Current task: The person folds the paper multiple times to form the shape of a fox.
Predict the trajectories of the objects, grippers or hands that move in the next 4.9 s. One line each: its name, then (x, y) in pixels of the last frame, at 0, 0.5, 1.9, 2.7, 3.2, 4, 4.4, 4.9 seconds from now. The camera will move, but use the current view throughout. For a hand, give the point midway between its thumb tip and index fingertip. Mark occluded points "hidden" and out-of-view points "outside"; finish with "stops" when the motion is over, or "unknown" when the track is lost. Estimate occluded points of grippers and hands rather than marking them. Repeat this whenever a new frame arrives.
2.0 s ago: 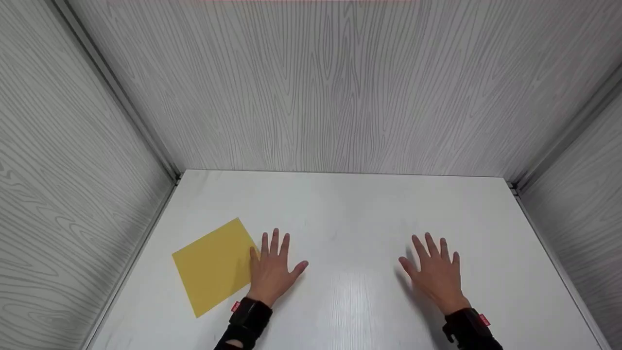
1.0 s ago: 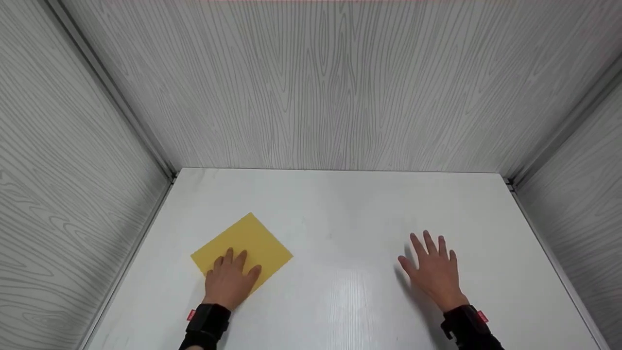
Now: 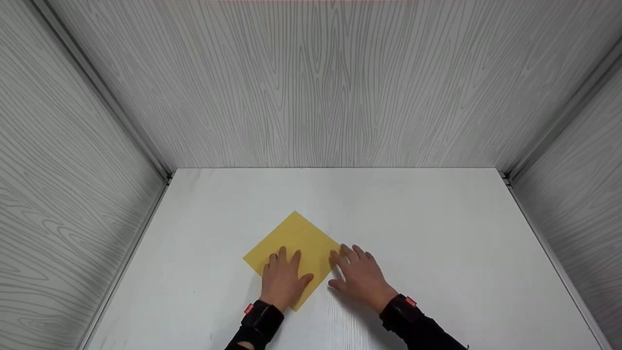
yellow origami paper: (295, 259) (301, 259) (351, 259) (351, 257) stops
left hand: (302, 258) (304, 261) (324, 268) (328, 265) (334, 265) stops
right hand: (329, 261) (323, 264) (371, 269) (367, 263) (365, 261) (350, 221) (348, 213) (345, 212)

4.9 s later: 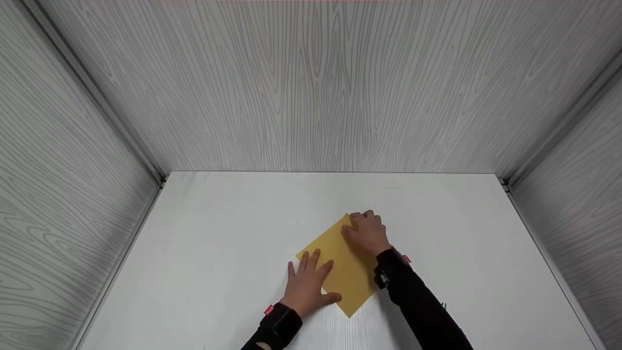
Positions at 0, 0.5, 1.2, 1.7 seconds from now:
right hand: (344, 218) (348, 218) (349, 231) (345, 242)

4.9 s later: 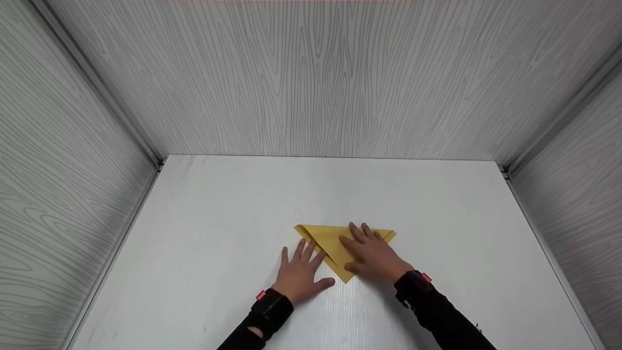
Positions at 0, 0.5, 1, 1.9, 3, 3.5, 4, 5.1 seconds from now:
right hand: (340, 246) (339, 253) (339, 256) (339, 257) (339, 258) (336, 262) stops

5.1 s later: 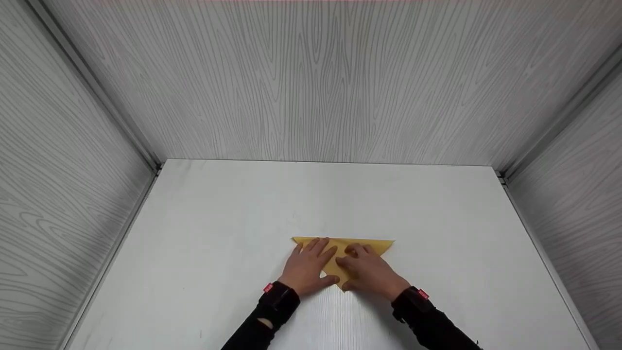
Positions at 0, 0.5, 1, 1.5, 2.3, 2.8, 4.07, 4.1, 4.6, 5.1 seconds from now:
left hand: (332, 257) (316, 253) (307, 250) (299, 247) (319, 252) stops
right hand: (335, 270) (335, 270) (335, 270) (335, 270) (335, 270) (334, 268) (323, 234) (323, 234) (341, 233) (375, 235)

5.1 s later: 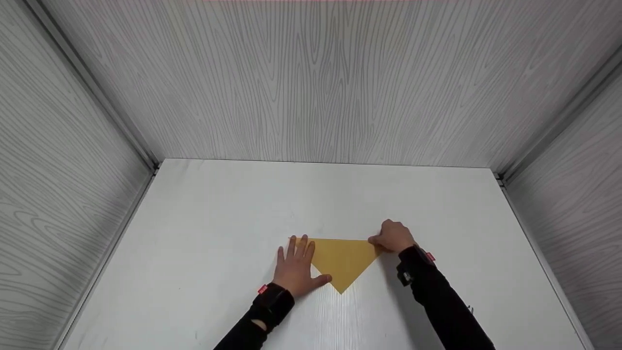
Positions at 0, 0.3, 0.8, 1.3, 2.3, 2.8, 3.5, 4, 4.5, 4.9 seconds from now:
right hand: (372, 236) (391, 240) (388, 233) (349, 238) (348, 238) (348, 238) (348, 238) (345, 239) (343, 244) (346, 237)

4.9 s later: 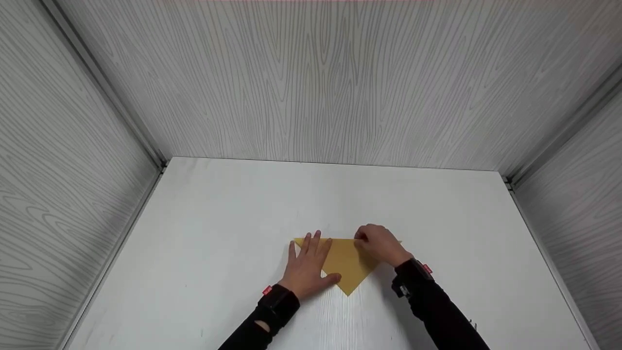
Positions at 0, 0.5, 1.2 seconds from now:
left hand: (330, 253) (328, 229) (335, 228)

